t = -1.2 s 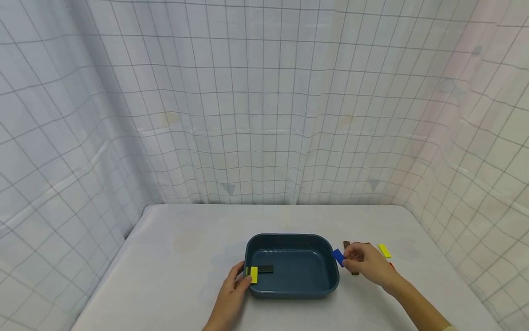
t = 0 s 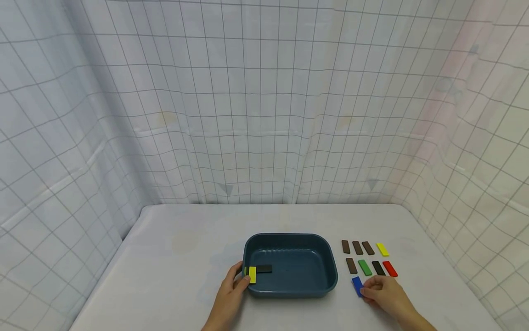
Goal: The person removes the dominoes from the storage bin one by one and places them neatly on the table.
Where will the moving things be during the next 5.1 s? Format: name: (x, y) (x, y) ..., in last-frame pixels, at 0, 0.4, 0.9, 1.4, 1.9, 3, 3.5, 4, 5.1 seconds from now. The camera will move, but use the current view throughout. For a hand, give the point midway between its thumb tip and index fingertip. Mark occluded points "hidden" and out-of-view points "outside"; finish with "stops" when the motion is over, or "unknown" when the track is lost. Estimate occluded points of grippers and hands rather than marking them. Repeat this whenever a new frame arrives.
black domino: (264, 269) (264, 269) (264, 269) (264, 269) (264, 269) (264, 269) (264, 269) (263, 269) (277, 257)
right hand: (353, 289) (355, 293) (355, 286) (346, 275) (330, 260) (267, 256) (256, 265) (255, 266) (267, 260)

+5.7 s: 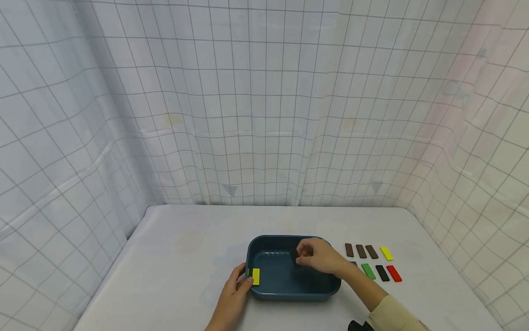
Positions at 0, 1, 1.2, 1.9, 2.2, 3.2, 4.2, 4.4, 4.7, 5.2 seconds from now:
black domino: (296, 257) (329, 260) (338, 264) (357, 276) (372, 285) (378, 295) stops
right hand: (288, 259) (320, 260) (329, 264) (349, 276) (362, 284) (369, 291) (331, 264) (317, 260) (304, 257) (283, 260)

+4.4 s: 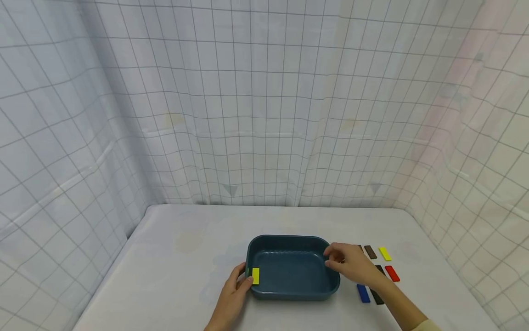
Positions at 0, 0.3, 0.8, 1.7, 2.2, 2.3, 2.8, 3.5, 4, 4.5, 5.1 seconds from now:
yellow domino: (255, 276) (255, 276) (255, 276) (257, 275) (261, 269) (260, 267) (264, 257) (298, 250) (317, 255) (333, 256) (363, 274)
right hand: (317, 259) (303, 257) (282, 259) (247, 275) (252, 272) (252, 271) (256, 258) (289, 251) (308, 255) (324, 257) (353, 273)

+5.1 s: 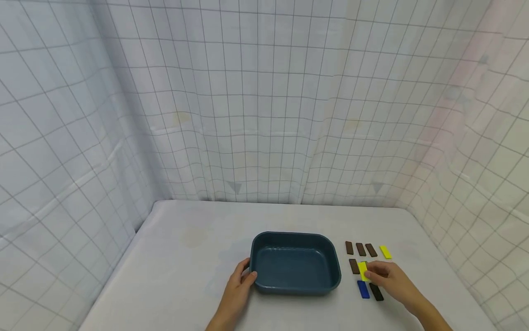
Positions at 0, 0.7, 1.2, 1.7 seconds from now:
yellow domino: (364, 271) (389, 287) (389, 292) (390, 293)
right hand: (354, 270) (378, 286) (378, 291) (380, 292)

